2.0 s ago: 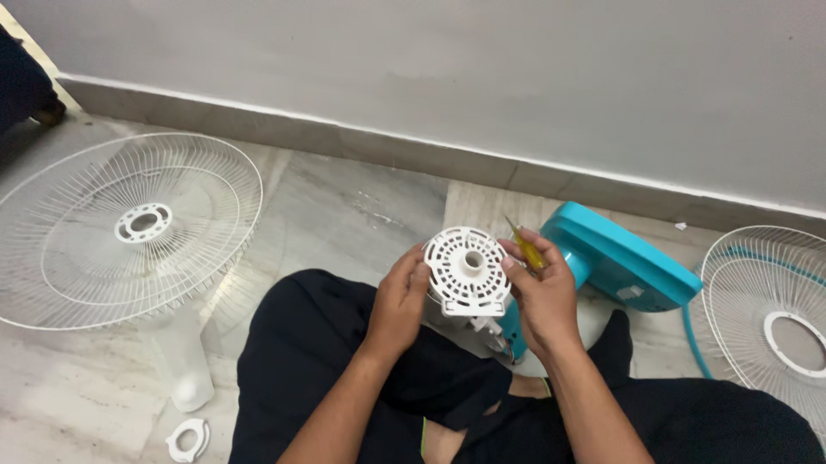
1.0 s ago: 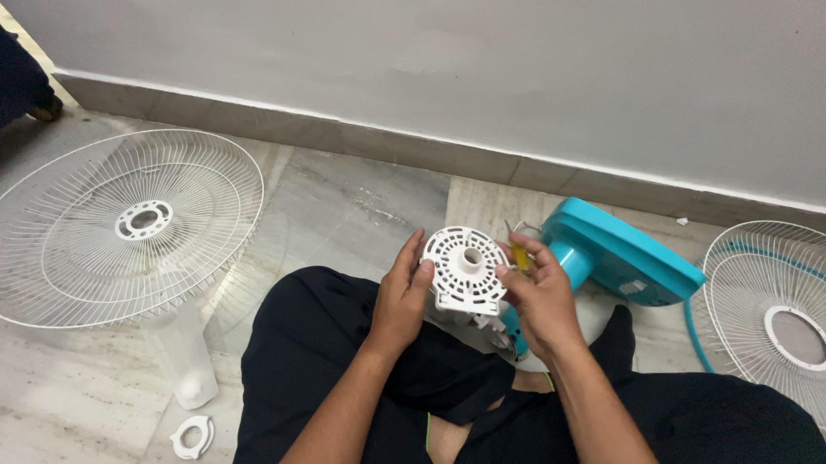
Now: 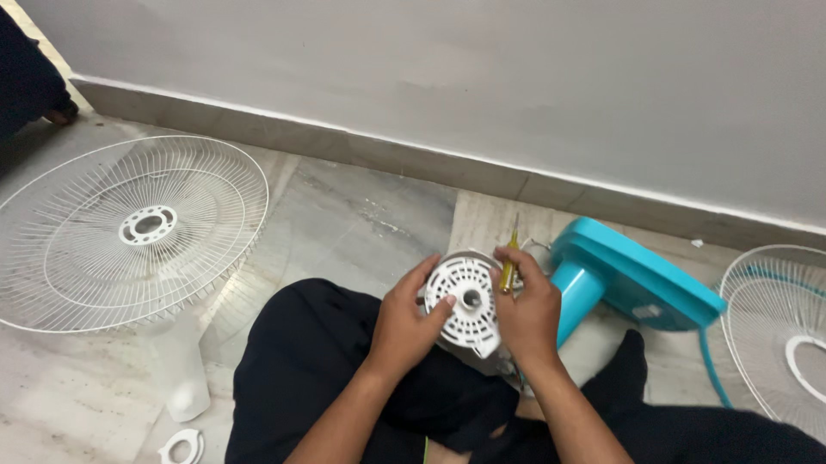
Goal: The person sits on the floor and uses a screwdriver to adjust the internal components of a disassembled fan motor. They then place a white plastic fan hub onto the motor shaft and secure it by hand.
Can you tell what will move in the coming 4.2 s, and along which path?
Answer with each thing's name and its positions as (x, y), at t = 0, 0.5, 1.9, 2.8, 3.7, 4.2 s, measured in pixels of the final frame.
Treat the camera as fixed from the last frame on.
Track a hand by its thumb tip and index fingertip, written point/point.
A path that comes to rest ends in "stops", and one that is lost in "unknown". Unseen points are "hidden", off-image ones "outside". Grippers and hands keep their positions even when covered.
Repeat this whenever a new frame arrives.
white slotted round motor cover: (466, 303) (467, 299) (474, 291) (475, 290) (487, 300) (480, 296)
yellow screwdriver: (510, 260) (508, 267) (503, 273) (506, 264) (539, 299) (511, 285)
teal fan base with motor: (600, 281) (591, 273) (599, 282) (600, 278) (605, 284) (604, 298)
left hand: (452, 297)/(436, 253) (451, 285)/(438, 259) (455, 296)/(438, 258) (452, 292)/(434, 262) (467, 296)/(444, 273) (462, 286)/(440, 270)
right hand: (494, 272)/(501, 252) (476, 292)/(497, 258) (456, 325)/(502, 253) (463, 330)/(507, 245) (515, 302)/(526, 280) (477, 357)/(520, 268)

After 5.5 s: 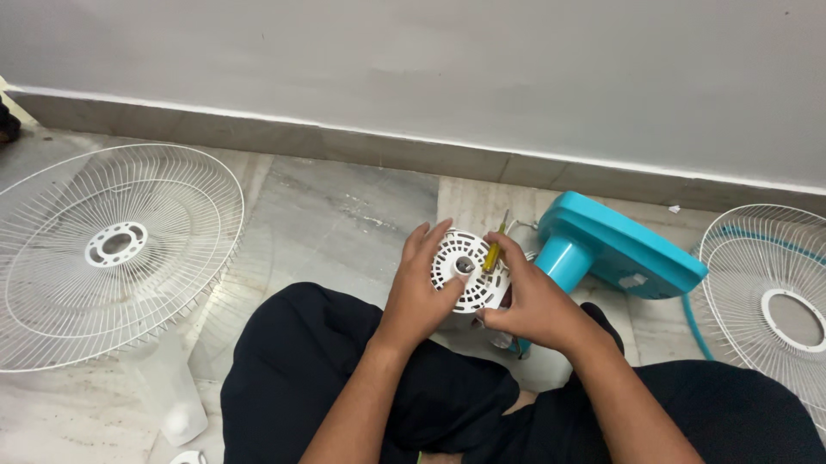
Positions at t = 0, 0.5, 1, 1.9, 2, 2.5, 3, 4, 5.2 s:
yellow screwdriver: (494, 250) (495, 252) (499, 255) (499, 257) (499, 257) (498, 256) (500, 261) (498, 263) (516, 269)
left hand: (459, 276)/(448, 224) (474, 259)/(439, 216) (472, 251)/(449, 225) (480, 270)/(438, 224) (474, 275)/(434, 220) (428, 248)/(436, 229) stops
right hand: (485, 316)/(489, 237) (472, 323)/(490, 236) (473, 321)/(492, 242) (477, 319)/(493, 244) (479, 319)/(494, 244) (478, 321)/(491, 243) (481, 321)/(488, 248) (482, 322)/(490, 253) (489, 288)/(501, 260)

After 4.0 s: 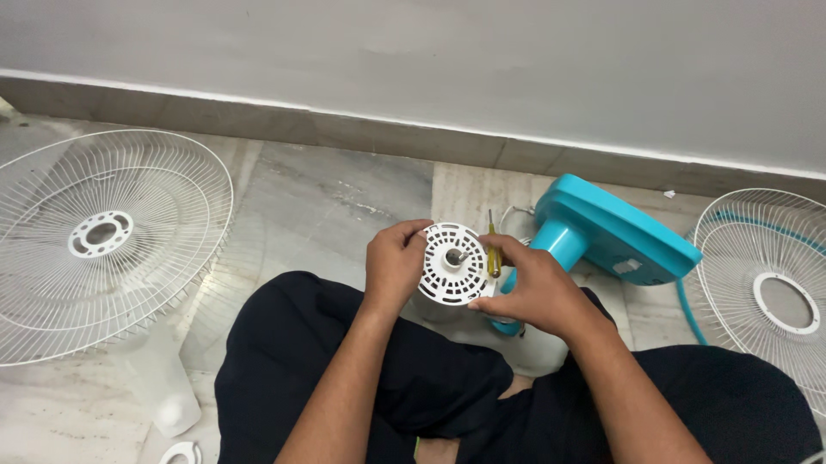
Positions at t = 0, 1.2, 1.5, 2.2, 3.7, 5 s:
white slotted round motor cover: (453, 263) (454, 261) (454, 261) (452, 262) (479, 272) (498, 265)
yellow screwdriver: (492, 251) (510, 258) (509, 258) (508, 263) (495, 229) (520, 218)
left hand: (421, 234)/(428, 225) (419, 232)/(431, 222) (419, 233)/(430, 227) (415, 244)/(412, 238) (456, 261)/(439, 239) (504, 321)/(454, 232)
right hand: (476, 311)/(484, 241) (483, 276)/(495, 248) (483, 275)/(496, 248) (480, 282)/(492, 253) (484, 238)/(478, 237) (515, 225)/(504, 232)

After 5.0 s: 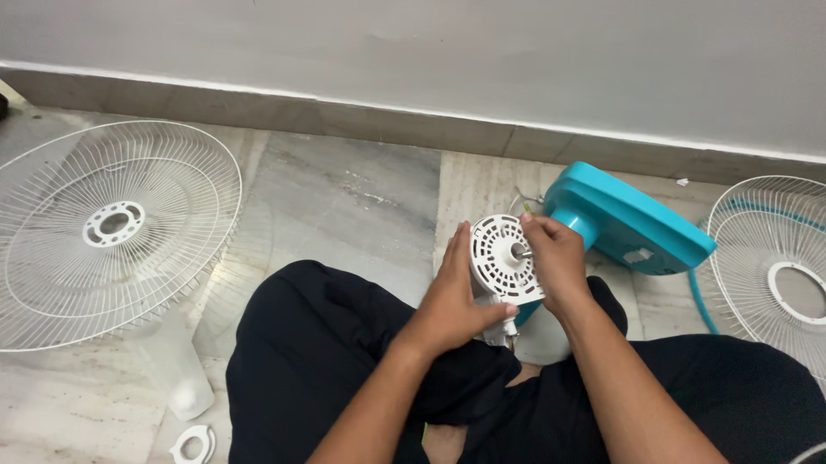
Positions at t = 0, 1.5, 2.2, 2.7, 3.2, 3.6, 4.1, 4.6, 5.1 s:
white slotted round motor cover: (507, 256) (487, 239) (482, 239) (479, 238) (479, 239) (481, 244) (484, 254) stops
yellow screwdriver: (529, 209) (516, 213) (508, 213) (503, 216) (619, 263) (623, 304) (639, 321) stops
teal fan base with motor: (595, 226) (580, 223) (581, 224) (579, 221) (576, 218) (587, 219) (585, 229) stops
left hand: (514, 312)/(463, 223) (501, 289)/(454, 210) (506, 291)/(448, 215) (501, 288)/(458, 211) (485, 284)/(453, 208) (486, 291)/(457, 214) (493, 297)/(458, 220) (497, 291)/(456, 219) (505, 302)/(457, 219)
right hand: (525, 216)/(513, 223) (501, 233)/(511, 215) (488, 227)/(503, 217) (484, 231)/(498, 214) (625, 279)/(611, 252) (602, 293)/(614, 299) (613, 281)/(606, 281) (501, 295)/(517, 213) (508, 299)/(510, 212)

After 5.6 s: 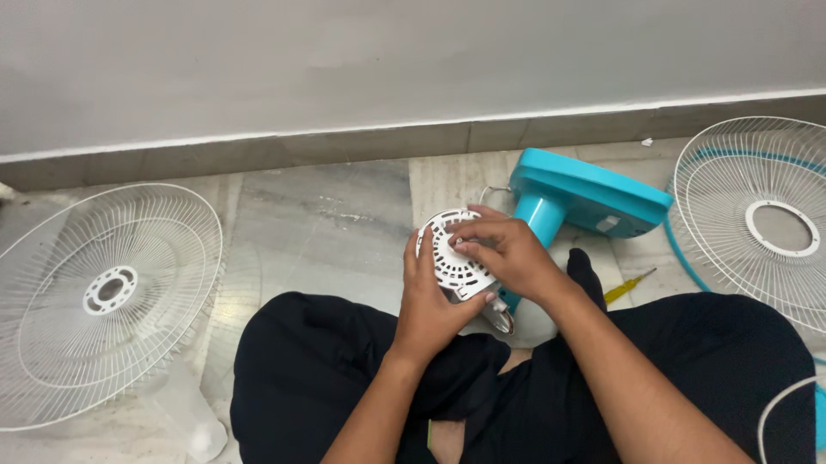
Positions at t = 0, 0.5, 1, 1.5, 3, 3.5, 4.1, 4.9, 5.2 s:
teal fan base with motor: (559, 206) (558, 202) (564, 207) (564, 233) (560, 239) (558, 235) stops
left hand: (489, 298)/(427, 227) (474, 294)/(395, 279) (490, 287)/(442, 289) (491, 309)/(443, 280) (464, 294)/(443, 270) (465, 293)/(422, 265) (467, 301)/(424, 270) (464, 296)/(402, 245) (462, 297)/(408, 240)
right hand: (457, 247)/(450, 238) (468, 222)/(465, 222) (459, 234)/(464, 229) (476, 225)/(482, 222) (462, 282)/(474, 203) (459, 277)/(478, 203) (451, 279)/(458, 196) (471, 252)/(486, 204) (469, 253)/(482, 218)

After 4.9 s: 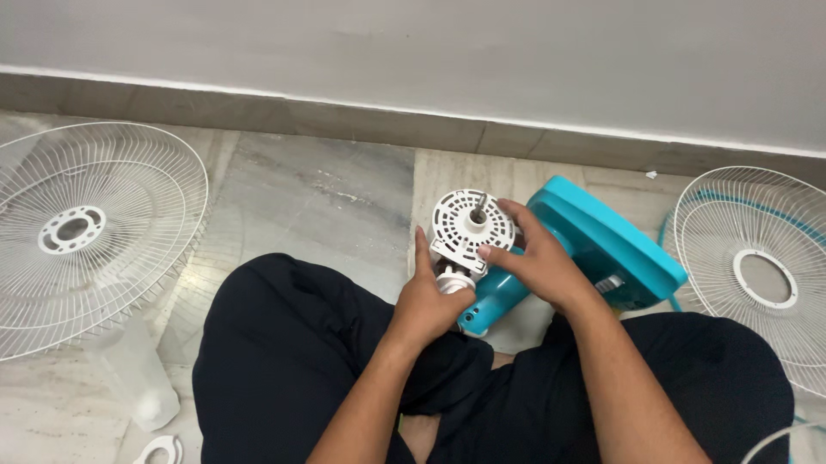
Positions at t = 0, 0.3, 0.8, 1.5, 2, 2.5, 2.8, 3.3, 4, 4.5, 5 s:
left hand: (468, 293)/(410, 228) (466, 293)/(417, 224) (465, 292)/(423, 217) (464, 292)/(422, 219) (467, 296)/(429, 227) (466, 295)/(420, 222) stops
right hand: (484, 249)/(505, 202) (482, 249)/(498, 215) (495, 243)/(500, 209) (486, 258)/(498, 213) (459, 247)/(501, 214) (450, 249)/(492, 214) (447, 247)/(499, 220) (442, 247)/(498, 219) (441, 251)/(513, 208) (450, 254)/(509, 214) (449, 253)/(500, 221)

